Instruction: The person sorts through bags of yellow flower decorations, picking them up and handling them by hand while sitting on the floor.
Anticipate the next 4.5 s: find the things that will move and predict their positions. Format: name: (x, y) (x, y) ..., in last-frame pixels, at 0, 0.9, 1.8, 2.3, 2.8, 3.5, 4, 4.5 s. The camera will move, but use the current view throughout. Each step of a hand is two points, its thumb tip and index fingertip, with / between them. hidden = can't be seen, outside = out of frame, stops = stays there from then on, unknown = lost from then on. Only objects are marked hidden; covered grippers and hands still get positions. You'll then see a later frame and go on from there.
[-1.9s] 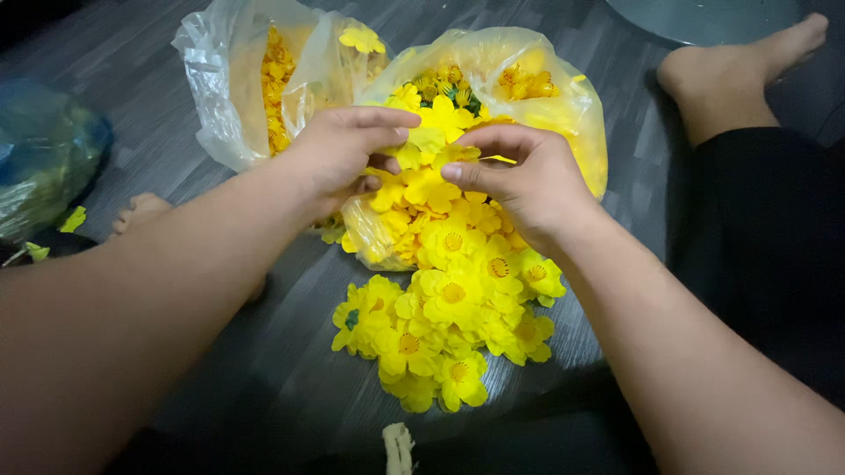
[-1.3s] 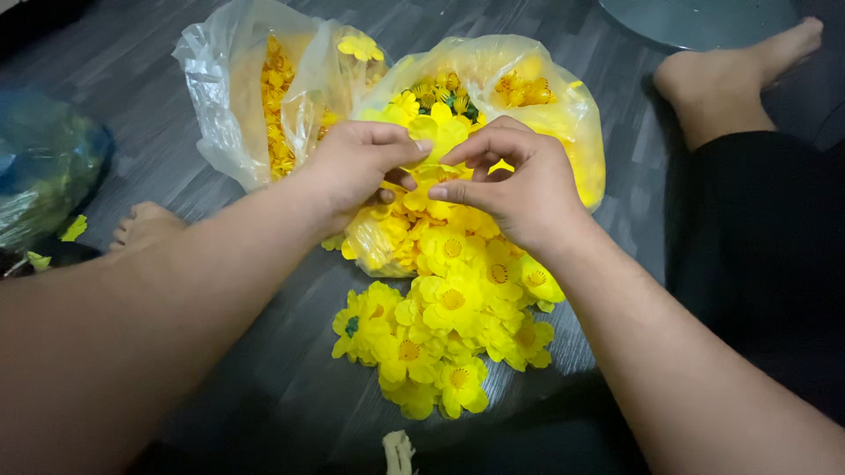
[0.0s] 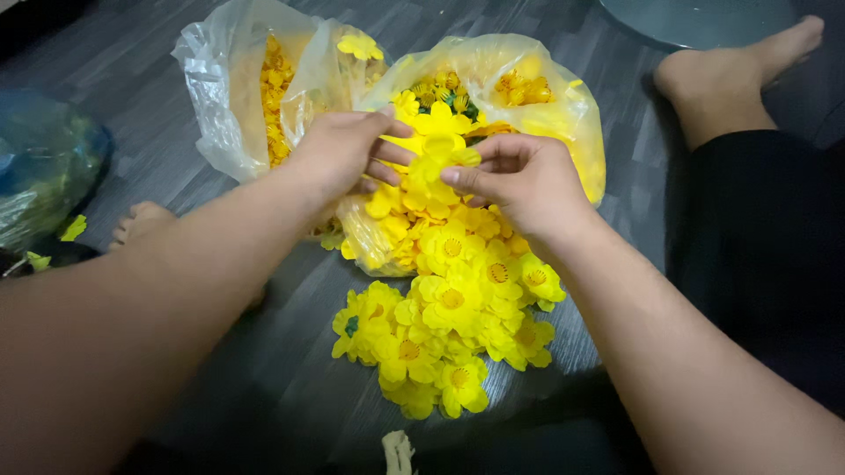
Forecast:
left hand: (387, 110)/(407, 132) (391, 146)/(391, 128) (434, 142)/(437, 150) (432, 164)/(436, 166) (432, 165)/(444, 164) (423, 173)/(417, 166) (429, 173)/(430, 169) (436, 173)/(434, 171)
right hand: (444, 180)/(457, 164) (439, 194)/(451, 157) (439, 183)/(456, 151) (439, 189)/(454, 160) (436, 195)/(453, 170) (463, 213)/(477, 173) (489, 175)/(478, 153) (475, 184)/(471, 154)

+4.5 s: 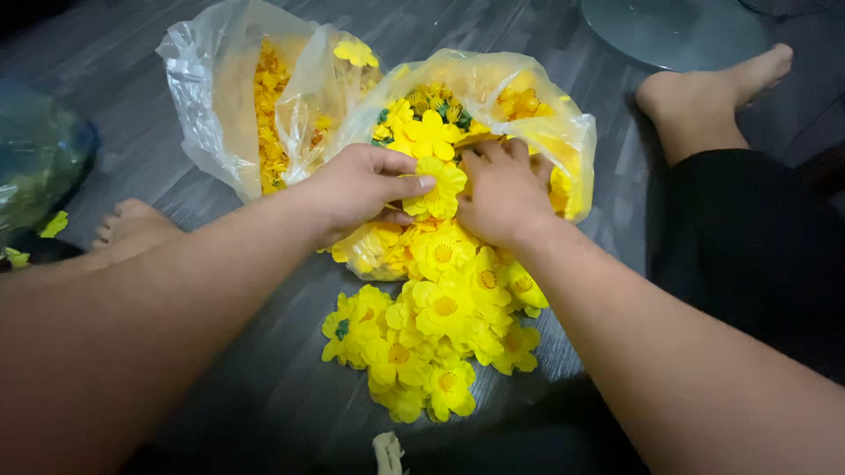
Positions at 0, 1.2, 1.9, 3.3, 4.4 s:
yellow artificial flower: (436, 187) (437, 175) (451, 189) (446, 194) (453, 160)
left hand: (428, 180)/(425, 178) (437, 174)/(438, 158) (429, 189)/(451, 176) (428, 199)/(449, 184) (438, 151)/(440, 144)
right hand: (465, 192)/(461, 162) (445, 174)/(443, 161) (459, 170)/(456, 152) (454, 189)/(451, 167) (464, 173)/(453, 158)

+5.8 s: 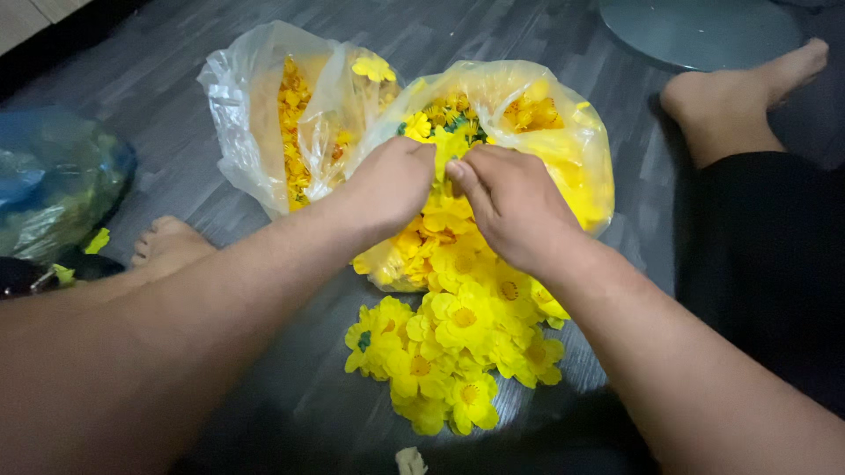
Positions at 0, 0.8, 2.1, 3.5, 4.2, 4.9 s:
yellow artificial flower: (444, 161) (469, 168) (410, 214) (389, 301) stops
left hand: (431, 145)/(436, 183) (461, 155)/(454, 182) (402, 216)/(397, 220) (335, 160)/(343, 164) (319, 206)/(311, 205) (328, 168)/(295, 183)
right hand: (450, 161)/(453, 193) (480, 142)/(490, 204) (568, 141)/(571, 188) (499, 209)/(523, 208) (492, 233)/(499, 222) (521, 225)/(520, 196)

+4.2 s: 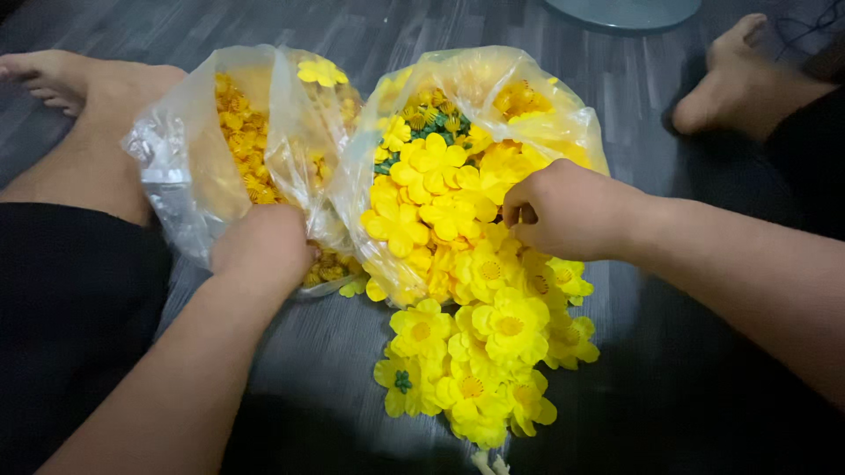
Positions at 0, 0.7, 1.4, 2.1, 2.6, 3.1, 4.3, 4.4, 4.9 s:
stack of yellow fabric petals: hidden hidden (549, 178) (474, 177) (452, 166) stops
left hand: (308, 245)/(296, 245) (312, 202)/(281, 228) (434, 267)/(441, 233) (424, 219)/(441, 214) (422, 224)/(439, 220) (426, 227)/(444, 225) stops
right hand: (509, 235)/(508, 221) (530, 219)/(517, 188) (566, 198)/(543, 155) (509, 174)/(510, 165) (537, 255)/(506, 209) (537, 171)/(529, 156) (528, 229)/(523, 215) (521, 232)/(521, 216) (498, 220)/(488, 219)

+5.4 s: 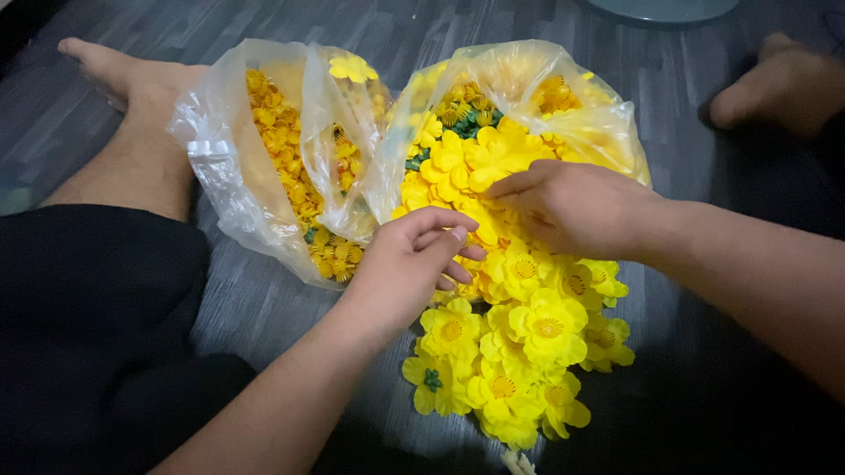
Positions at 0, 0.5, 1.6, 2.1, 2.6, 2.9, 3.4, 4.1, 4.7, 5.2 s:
small yellow flower center with petals: hidden (484, 192) (470, 216) (467, 216) (461, 202) (458, 202) (443, 201) (439, 206) (439, 203) (429, 193)
stack of yellow fabric petals: hidden hidden hidden hidden hidden hidden hidden (486, 179) (508, 182) (481, 192)
left hand: (461, 234)/(476, 231) (461, 225)/(456, 203) (471, 225)/(460, 218) (471, 227)/(459, 210) (454, 201)/(449, 192) (449, 200)/(448, 194) (452, 214)/(432, 189) (454, 209)/(445, 193) (443, 203)/(441, 193) (443, 200)/(420, 185)
right hand: (528, 218)/(514, 213) (496, 196)/(483, 174) (474, 226)/(462, 192) (472, 225)/(466, 200) (473, 206)/(466, 198) (476, 203)/(463, 193) (495, 189)/(480, 191) (522, 200)/(507, 170) (503, 183)/(515, 164) (492, 215)/(504, 204)

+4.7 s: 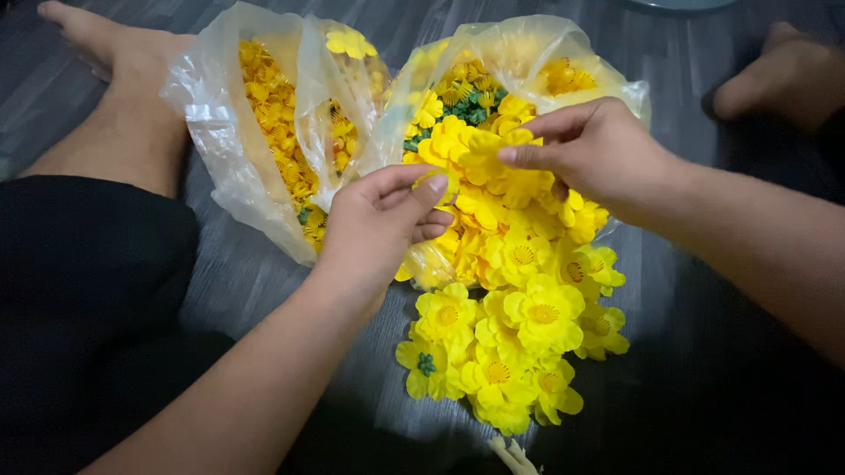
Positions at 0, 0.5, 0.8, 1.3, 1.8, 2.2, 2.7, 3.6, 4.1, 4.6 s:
small yellow flower center with petals: (437, 182) (426, 172) (435, 173) (436, 174) (391, 151) (418, 161) (459, 179) (460, 183) (468, 194) (470, 202)
stack of yellow fabric petals: (508, 164) (480, 173) (482, 190) (497, 188) (498, 166) hidden hidden hidden hidden hidden
thin yellow petal layer: hidden hidden hidden hidden (436, 159) (466, 165) (472, 159) (471, 166) (469, 189) (470, 199)
left hand: (442, 182)/(439, 173) (442, 179)/(417, 164) (457, 211)/(420, 162) (459, 217)/(427, 170) (411, 191)/(372, 143) (445, 196)/(409, 148) (462, 198)/(450, 163) (465, 206)/(455, 175) (472, 210)/(453, 196) (471, 212)/(451, 201)
right hand: (504, 164)/(516, 145) (492, 196)/(503, 185) (481, 206)/(464, 166) (470, 188)/(477, 205) (497, 157)/(507, 176) (464, 169)/(466, 183) (481, 173)/(477, 166) (475, 177)/(463, 165) (471, 197)/(463, 189) (472, 203)/(464, 204)

